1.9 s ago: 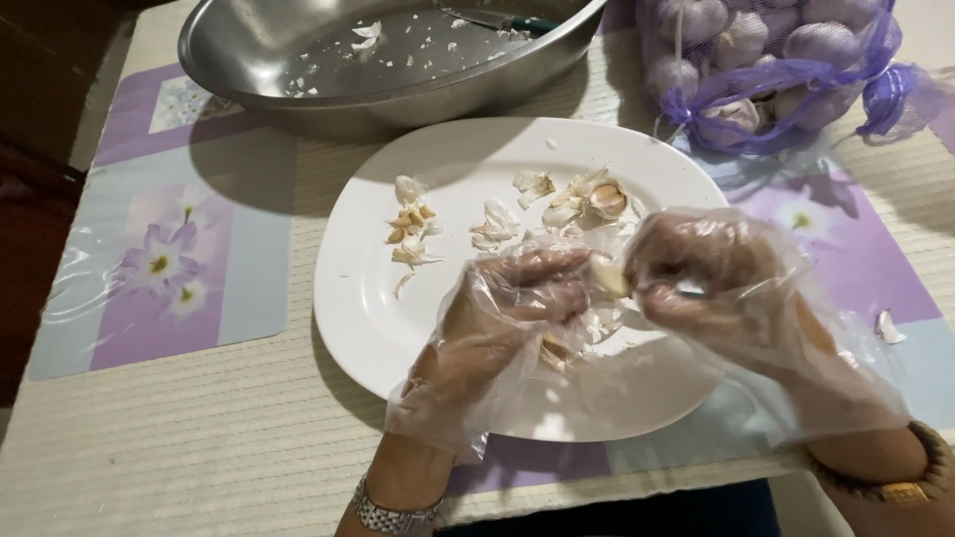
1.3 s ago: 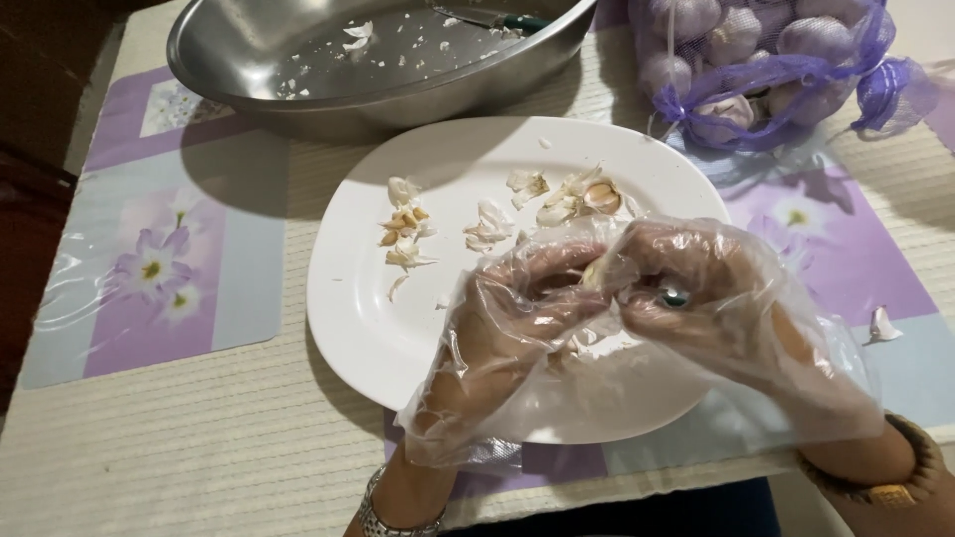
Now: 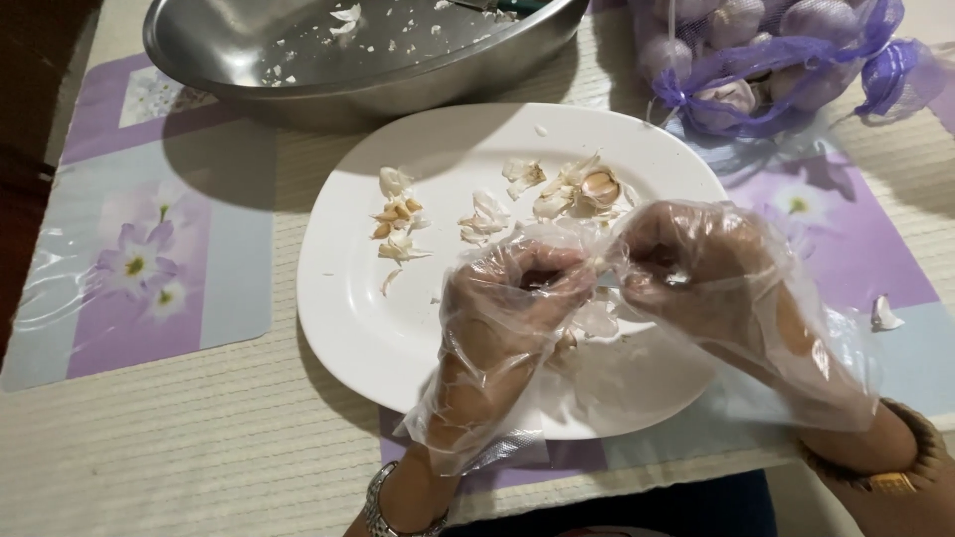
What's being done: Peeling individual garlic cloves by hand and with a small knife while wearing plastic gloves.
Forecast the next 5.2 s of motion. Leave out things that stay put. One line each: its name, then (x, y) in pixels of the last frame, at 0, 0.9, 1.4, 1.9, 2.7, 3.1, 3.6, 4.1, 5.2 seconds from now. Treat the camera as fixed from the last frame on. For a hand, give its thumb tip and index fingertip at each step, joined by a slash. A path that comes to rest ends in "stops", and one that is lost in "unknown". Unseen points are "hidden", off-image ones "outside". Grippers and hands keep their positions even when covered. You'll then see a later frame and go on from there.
pale garlic clove: (597, 265) (586, 266) (572, 292) (576, 285) (578, 275) (579, 262) (587, 266) (539, 252) (550, 245)
small green-handled knife: hidden hidden hidden hidden hidden hidden hidden (592, 286) (593, 258)
left hand: (485, 287)/(556, 264) (473, 256)/(546, 244) (580, 287)/(555, 290) (564, 283)/(566, 277) (498, 260)/(536, 244) (557, 277)/(561, 253) (523, 277)/(566, 245) (471, 256)/(541, 230) (462, 245)/(548, 248)
right hand: (622, 278)/(625, 250) (636, 271)/(614, 251) (608, 313)/(602, 292) (612, 293)/(603, 309) (618, 282)/(605, 263) (620, 273)/(615, 245) (631, 291)/(639, 223) (707, 319)/(646, 269) (609, 286)/(603, 211)

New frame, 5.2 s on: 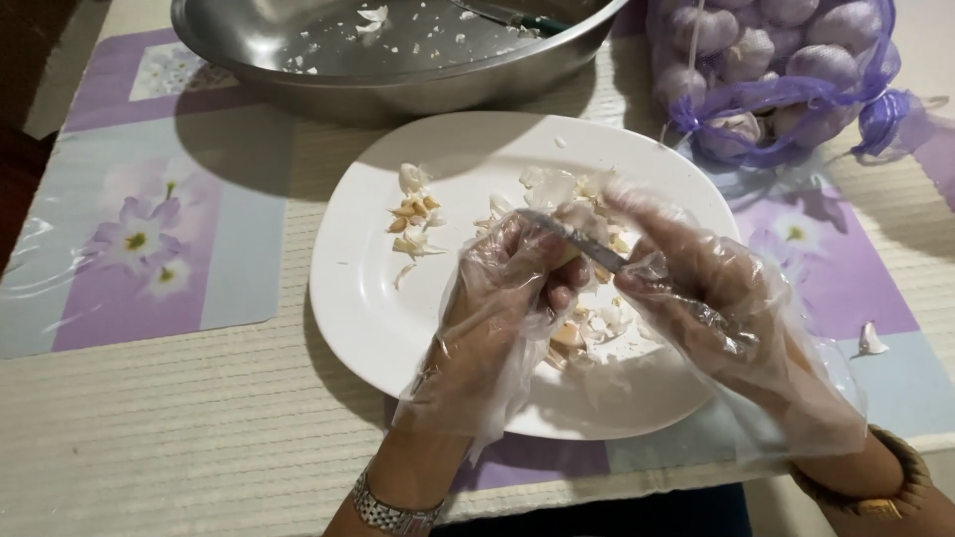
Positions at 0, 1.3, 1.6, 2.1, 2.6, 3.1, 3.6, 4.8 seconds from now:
pale garlic clove: (566, 251) (595, 278) (601, 281) (612, 287) (584, 256) (595, 250) (598, 266) (572, 247)
small green-handled knife: (615, 263) (626, 281) (637, 283) (667, 243) (660, 229) (631, 257) (628, 260) (604, 337)
left hand: (479, 244)/(564, 253) (558, 254)/(593, 285) (581, 264)/(597, 284) (538, 276)/(602, 252) (535, 296)/(554, 249) (543, 294)/(563, 239) (589, 279)/(593, 204) (563, 272)/(562, 244)
right hand: (628, 291)/(629, 219) (645, 300)/(654, 305) (660, 306)/(639, 298) (689, 265)/(673, 238) (689, 257)/(649, 195) (662, 300)/(623, 234) (661, 293)/(634, 236) (632, 365)/(604, 311)

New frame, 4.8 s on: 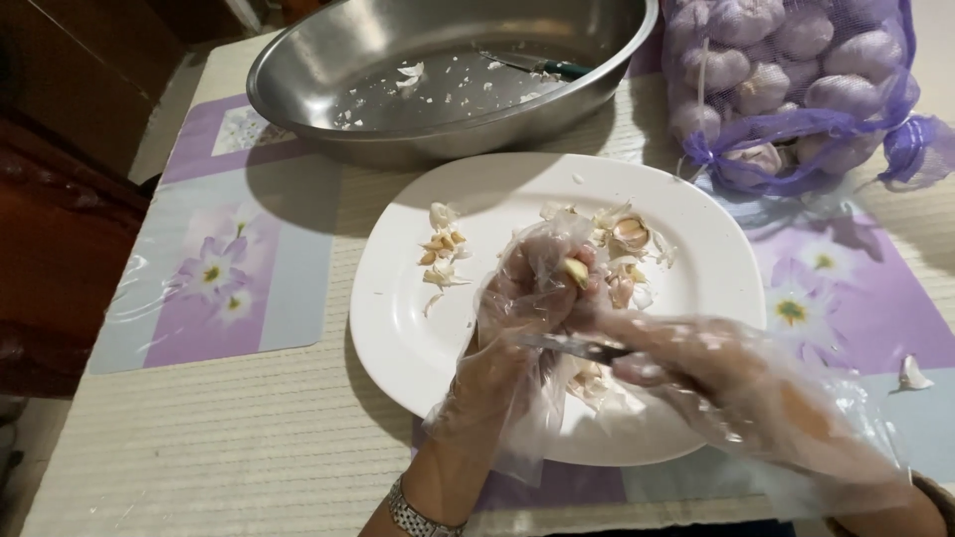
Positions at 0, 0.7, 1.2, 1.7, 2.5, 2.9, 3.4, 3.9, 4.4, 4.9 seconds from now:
pale garlic clove: (576, 272) (600, 287) (613, 306) (614, 309) (616, 299) (603, 295) (605, 300) (612, 292) (610, 302) (596, 275)
small green-handled knife: (612, 355) (641, 326) (651, 314) (654, 311) (703, 263) (681, 301) (652, 312) (647, 305) (697, 274) (652, 315)
left hand: (568, 294)/(567, 268) (567, 319)/(576, 264) (585, 319)/(591, 271) (604, 301)/(594, 263) (596, 303)/(616, 258) (587, 299)/(588, 271) (604, 307)/(604, 275) (602, 300)/(582, 269) (593, 316)/(585, 271) (565, 278)/(564, 251)
right hand: (640, 383)/(610, 331) (677, 364)/(658, 310) (680, 349)/(663, 358) (678, 348)/(659, 317) (719, 297)/(686, 222) (706, 326)/(688, 304) (682, 344)/(659, 318) (707, 350)/(695, 303) (719, 298)/(689, 256) (674, 338)/(641, 289)

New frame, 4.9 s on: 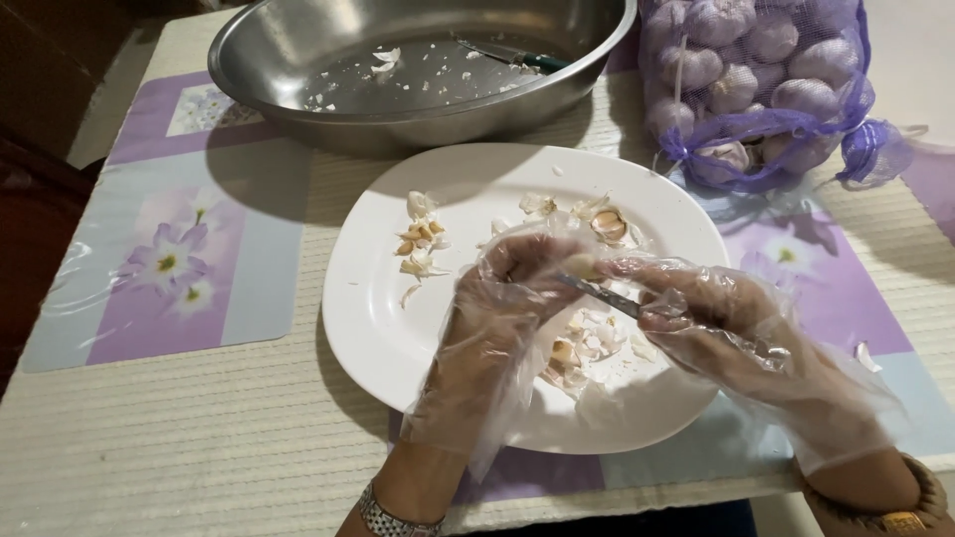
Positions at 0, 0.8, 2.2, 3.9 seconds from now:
pale garlic clove: (583, 268) (577, 275) (580, 273) (591, 322)
small green-handled knife: (636, 309) (621, 335) (608, 284) (619, 269)
left hand: (552, 271)/(551, 244) (543, 298)/(557, 249) (564, 286)/(546, 275) (551, 346)/(577, 260)
right hand: (657, 331)/(624, 283) (646, 356)/(629, 276) (632, 315)/(623, 288) (661, 319)/(649, 265)

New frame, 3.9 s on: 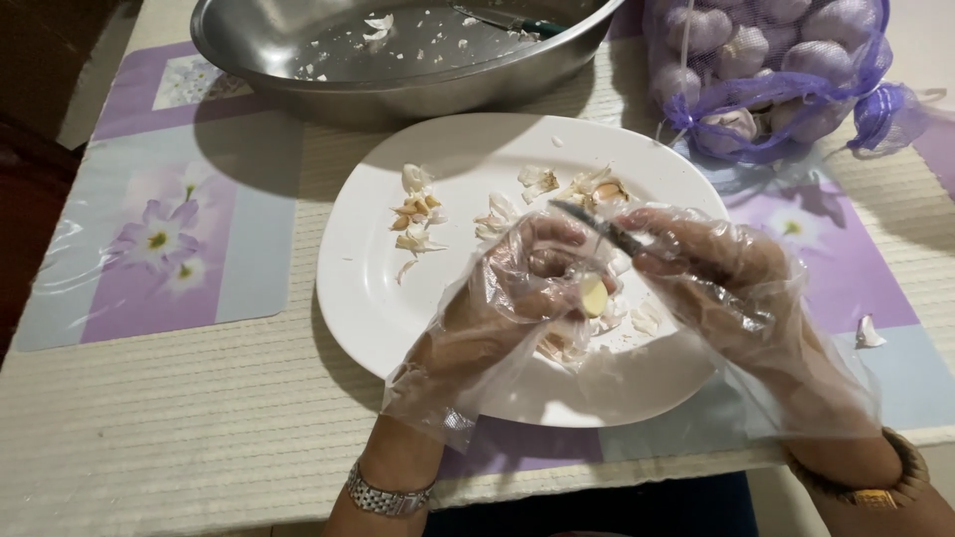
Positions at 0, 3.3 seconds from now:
small green-handled knife: (624, 242) (686, 170)
left hand: (552, 319)/(580, 232) (560, 166)/(588, 153)
right hand: (667, 293)/(655, 237) (698, 203)/(684, 167)

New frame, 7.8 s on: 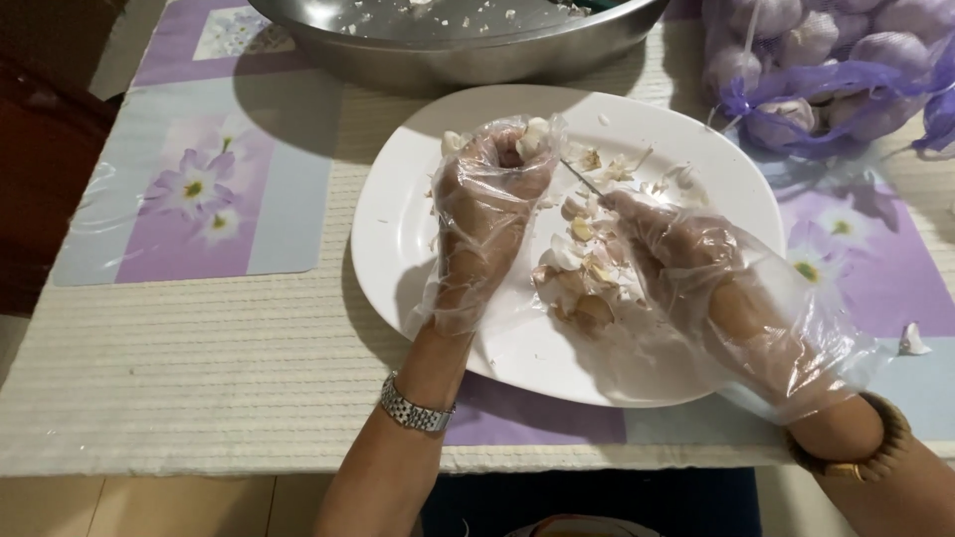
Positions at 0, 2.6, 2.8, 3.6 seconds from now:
small green-handled knife: (607, 200) hidden (705, 229) (675, 210)
partial garlic bulb: (533, 140) (630, 204) (631, 198) (612, 192)
left hand: (524, 140)/(544, 150) (499, 214)/(565, 154) (475, 271)/(563, 175) (608, 189)/(603, 160)
right hand: (683, 234)/(628, 207) (656, 213)/(641, 194) (690, 186)/(676, 181) (753, 209)/(680, 196)

